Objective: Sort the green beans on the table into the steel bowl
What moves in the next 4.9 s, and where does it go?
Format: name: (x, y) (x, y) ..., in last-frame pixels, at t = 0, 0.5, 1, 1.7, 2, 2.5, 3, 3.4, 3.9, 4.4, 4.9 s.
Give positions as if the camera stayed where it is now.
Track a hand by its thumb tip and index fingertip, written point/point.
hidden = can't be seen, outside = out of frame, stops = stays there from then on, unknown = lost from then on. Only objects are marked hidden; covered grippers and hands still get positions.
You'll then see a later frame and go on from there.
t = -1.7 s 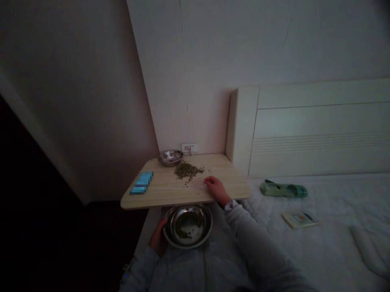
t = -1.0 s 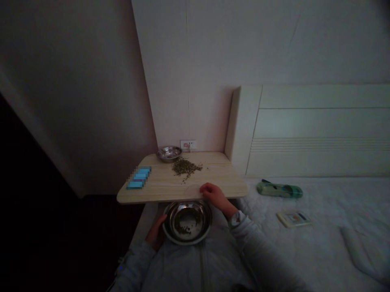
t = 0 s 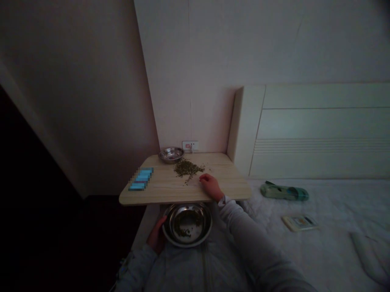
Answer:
clear plastic scraper: (194, 181) (194, 181) (194, 182) (193, 183) (193, 183) (192, 182) (192, 185) (193, 183) (192, 183) (189, 183) (182, 190)
right hand: (202, 180)/(200, 180) (202, 181)/(200, 180) (202, 181)/(200, 181) (202, 181)/(200, 182) (202, 182)/(199, 182) (201, 181)/(199, 182) (200, 183)/(198, 183) (201, 183)/(198, 182) (201, 182)/(198, 182) (198, 183)/(194, 182) (192, 187)/(187, 186)

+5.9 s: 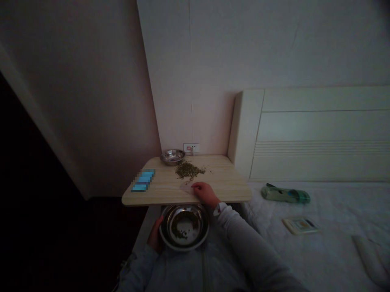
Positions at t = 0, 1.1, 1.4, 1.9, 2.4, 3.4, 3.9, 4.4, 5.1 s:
clear plastic scraper: (188, 187) (192, 187) (194, 187) (195, 187) (194, 186) (196, 186) (205, 180) (210, 174) (195, 180)
right hand: (196, 190)/(191, 188) (196, 189)/(193, 192) (197, 188)/(195, 192) (198, 188)/(197, 192) (198, 188)/(196, 191) (199, 187)/(197, 191) (211, 181)/(209, 185) (217, 177)/(214, 176) (200, 179)/(198, 175)

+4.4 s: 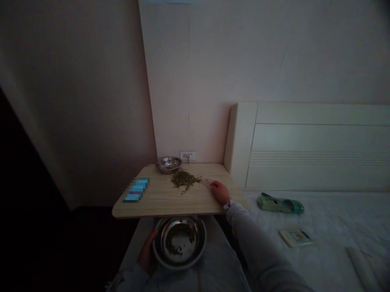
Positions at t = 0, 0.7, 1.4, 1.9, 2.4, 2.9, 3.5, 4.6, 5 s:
clear plastic scraper: (207, 183) (191, 190) (187, 190) (186, 191) (187, 190) (184, 191) (183, 193) (183, 197) (182, 199)
right hand: (213, 186)/(210, 186) (196, 189)/(194, 184) (195, 190)/(192, 186) (194, 191)/(191, 187) (194, 192)/(192, 186) (194, 193)/(191, 188) (194, 193)/(191, 189) (193, 197)/(190, 192) (193, 198)/(190, 194)

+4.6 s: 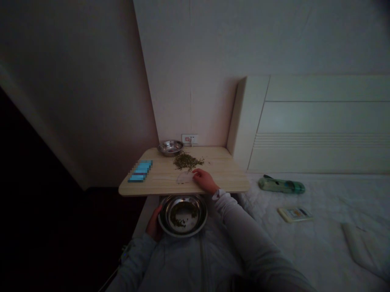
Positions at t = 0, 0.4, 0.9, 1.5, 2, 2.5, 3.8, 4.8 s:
clear plastic scraper: (185, 178) (185, 180) (185, 184) (190, 185) (195, 172) (194, 170) (191, 171) (188, 173)
right hand: (196, 177)/(193, 173) (196, 179)/(192, 175) (195, 180)/(192, 178) (196, 179)/(193, 179) (203, 171)/(203, 165) (201, 172)/(200, 166) (199, 173)/(197, 168) (198, 174)/(196, 170)

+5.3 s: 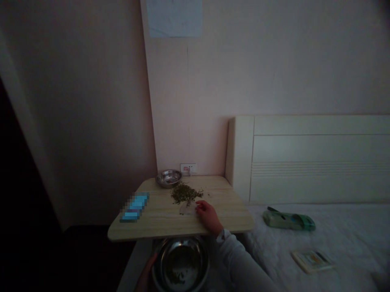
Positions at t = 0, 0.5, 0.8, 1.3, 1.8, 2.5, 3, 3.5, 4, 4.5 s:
clear plastic scraper: (188, 208) (187, 209) (187, 209) (187, 211) (186, 212) (185, 214) (184, 217) (184, 221) (189, 214) (194, 209)
right hand: (198, 210)/(195, 205) (198, 209)/(195, 205) (198, 210)/(195, 205) (198, 211)/(195, 206) (198, 211)/(194, 207) (196, 214)/(193, 210) (195, 215)/(193, 212) (195, 219)/(192, 216) (199, 212)/(197, 209) (202, 207)/(201, 204)

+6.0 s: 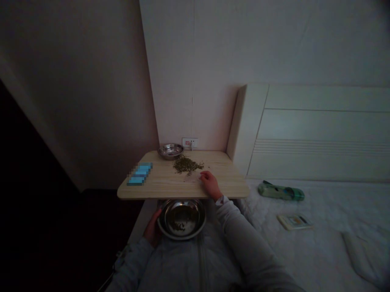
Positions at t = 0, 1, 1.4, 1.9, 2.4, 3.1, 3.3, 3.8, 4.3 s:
clear plastic scraper: (193, 178) (190, 180) (186, 184) (185, 188) (189, 191) (194, 175) (193, 176) (191, 178) (189, 180)
right hand: (202, 177)/(200, 174) (201, 179)/(198, 176) (197, 184)/(194, 180) (196, 186)/(192, 183) (197, 186)/(192, 184) (202, 177)/(199, 173) (202, 178)/(199, 174) (198, 180)/(196, 175) (197, 185)/(194, 183)

